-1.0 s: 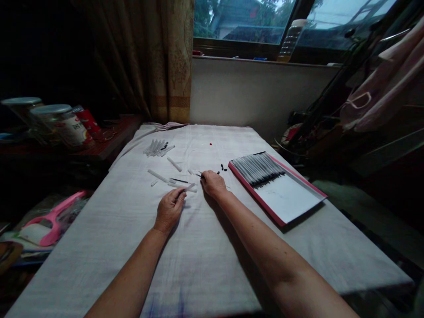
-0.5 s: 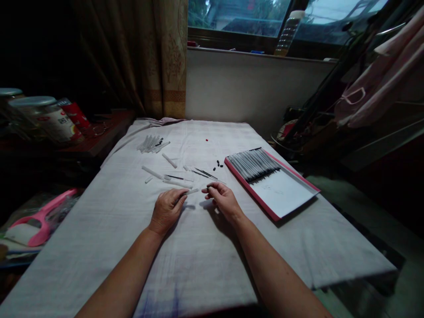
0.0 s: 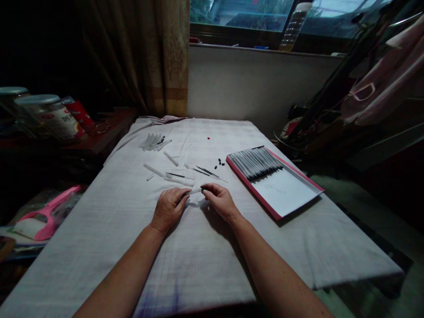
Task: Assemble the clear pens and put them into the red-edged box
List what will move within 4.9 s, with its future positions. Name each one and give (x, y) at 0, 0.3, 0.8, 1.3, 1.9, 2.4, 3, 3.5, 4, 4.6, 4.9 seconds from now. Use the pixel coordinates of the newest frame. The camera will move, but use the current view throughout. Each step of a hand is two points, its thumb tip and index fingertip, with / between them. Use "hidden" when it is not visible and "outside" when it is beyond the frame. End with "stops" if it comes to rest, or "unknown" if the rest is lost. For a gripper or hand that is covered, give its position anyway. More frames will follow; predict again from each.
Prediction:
clear pen barrel: (194, 192) (194, 192) (195, 193) (194, 193) (195, 193) (194, 194) (183, 182) (166, 176) (174, 182) (191, 193) (194, 190)
clear pen cap: (187, 166) (187, 166) (187, 166) (187, 166) (187, 166) (187, 166) (187, 166) (186, 166) (194, 174) (205, 189) (202, 189)
left hand: (189, 196)/(191, 191) (189, 197)/(192, 192) (190, 198)/(192, 193) (190, 198)/(192, 193) (190, 198)/(192, 193) (190, 198)/(193, 193) (172, 182)/(168, 175) (167, 179)/(172, 181) (175, 187)/(177, 180) (187, 199)/(192, 193) (190, 196)/(192, 191)
right hand: (202, 191)/(199, 188) (203, 192)/(199, 190) (203, 193)/(201, 192) (203, 194)/(202, 194) (203, 195)/(201, 193) (203, 193)/(202, 197) (201, 181)/(199, 192) (185, 167)/(190, 165) (196, 176)/(193, 175) (207, 187)/(208, 191) (200, 192)/(202, 190)

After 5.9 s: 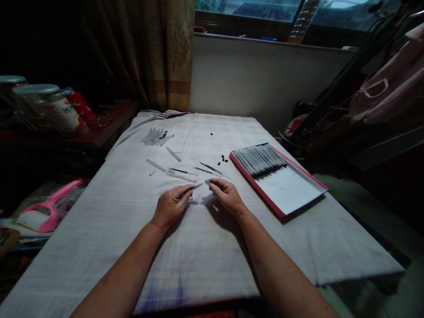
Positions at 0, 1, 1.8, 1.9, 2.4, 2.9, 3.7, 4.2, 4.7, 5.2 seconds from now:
clear pen barrel: (195, 186) (199, 191) (204, 182) (220, 170) (249, 149) hidden hidden hidden hidden hidden
clear pen barrel: (156, 165) (156, 165) (156, 165) (156, 165) (156, 165) (156, 165) (156, 165) (159, 167) (162, 166) (177, 169)
clear pen cap: (208, 182) (208, 191) (218, 172) (236, 153) hidden hidden hidden hidden hidden hidden
black ink refill: (182, 171) (182, 171) (182, 171) (182, 171) (182, 171) (182, 171) (186, 174) (207, 178) stops
left hand: (192, 193)/(195, 186) (194, 198)/(199, 192) (197, 191)/(196, 184) (191, 189)/(192, 182) (176, 177)/(180, 187) (151, 169)/(166, 178) (138, 170)/(140, 169) (155, 171)/(159, 163) (160, 168)/(162, 167) (178, 174)/(173, 163)
right hand: (208, 185)/(205, 183) (205, 193)/(202, 193) (211, 176)/(210, 176) (230, 157)/(227, 157) (246, 151)/(248, 149) (205, 157)/(204, 159) (189, 172)/(189, 174) (211, 187)/(208, 187) (227, 177)/(222, 174) (224, 179)/(222, 179)

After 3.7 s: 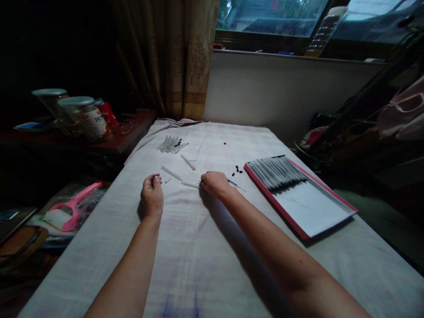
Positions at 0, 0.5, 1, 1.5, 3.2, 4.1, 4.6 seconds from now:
clear pen barrel: (171, 173) (175, 175) (178, 174) (195, 179) hidden (214, 195) (199, 189)
black ink refill: (201, 183) (222, 188) (224, 189) (224, 189) (226, 192) (220, 194) hidden
left hand: (157, 177)/(158, 176) (171, 178)/(175, 171) (177, 176)/(178, 175) (195, 184)/(191, 172) unknown
right hand: (205, 182)/(204, 183) (227, 199)/(223, 198) (243, 189)/(238, 186) (240, 191)/(238, 191) (221, 199)/(221, 187) (224, 193)/(222, 193) (234, 191)/(231, 189)

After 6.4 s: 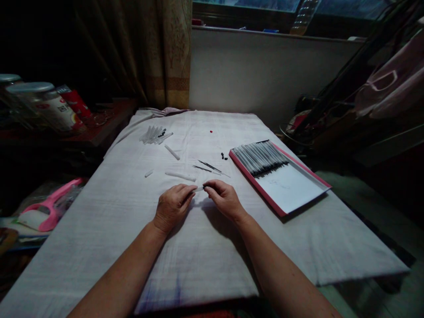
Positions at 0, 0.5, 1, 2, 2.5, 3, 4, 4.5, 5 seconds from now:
clear pen barrel: (197, 188) (198, 188) (199, 190) (198, 190) (198, 191) (204, 169) (184, 179) (193, 187) (198, 191)
small black pen end plug: (204, 186) (204, 186) (205, 189) (203, 189) (203, 191) (220, 175) hidden hidden hidden
left hand: (194, 194)/(197, 188) (194, 194)/(197, 188) (194, 196)/(198, 190) (193, 195)/(197, 189) (194, 195)/(198, 190) (193, 187)/(191, 183) (183, 181)/(186, 181) (187, 193)/(193, 186) (193, 198)/(199, 190)
right hand: (205, 188)/(202, 187) (206, 189)/(201, 187) (205, 188)/(205, 197) (204, 191)/(202, 191) (205, 190)/(204, 196) (220, 175)/(217, 188) (214, 185)/(213, 184) (213, 185)/(210, 182) (206, 189)/(203, 186)

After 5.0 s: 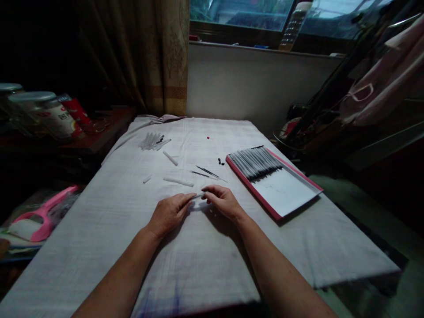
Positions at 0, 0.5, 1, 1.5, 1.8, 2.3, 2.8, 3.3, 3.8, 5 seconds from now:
clear pen barrel: (196, 196) (198, 195) (202, 186) (254, 148) (247, 153) hidden hidden hidden hidden hidden
clear pen barrel: (170, 158) (170, 158) (170, 158) (170, 158) (170, 158) (170, 158) (168, 159) (181, 186) (181, 185) (168, 182)
clear pen cap: (203, 194) (205, 194) (214, 179) (250, 143) hidden hidden hidden hidden hidden hidden
left hand: (191, 203)/(197, 195) (194, 201)/(201, 195) (192, 196)/(197, 190) (189, 194)/(193, 187) (189, 193)/(192, 188) (176, 185)/(180, 182) (147, 178)/(150, 173) (175, 189)/(177, 185) (178, 190)/(181, 186) (166, 187)/(172, 180)
right hand: (204, 194)/(202, 191) (203, 193)/(202, 191) (208, 184)/(208, 182) (251, 147)/(252, 147) (245, 153)/(247, 154) (211, 159)/(209, 158) (175, 164)/(177, 163) (191, 185)/(188, 184) (214, 180)/(215, 178) (213, 179)/(209, 180)

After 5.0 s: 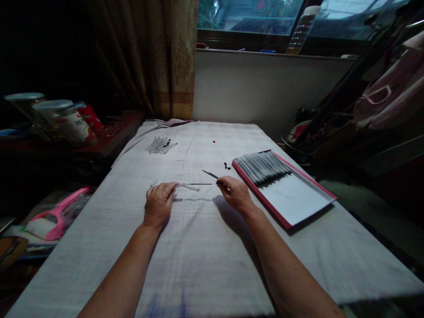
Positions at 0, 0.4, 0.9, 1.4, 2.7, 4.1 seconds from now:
clear pen barrel: (175, 186) (183, 190) (179, 184) (184, 187) (199, 198) (198, 198)
small black pen end plug: hidden hidden hidden (225, 172) (205, 197) (206, 196)
left hand: (173, 191)/(178, 184) (178, 195)/(185, 188) (178, 190)/(181, 186) (182, 192)/(184, 188) (193, 202)/(196, 198) (193, 202)/(196, 198)
right hand: (219, 184)/(215, 185) (215, 186)/(213, 186) (230, 169)/(225, 167) (226, 176)/(225, 175) (207, 197)/(206, 201) (206, 200)/(204, 198)

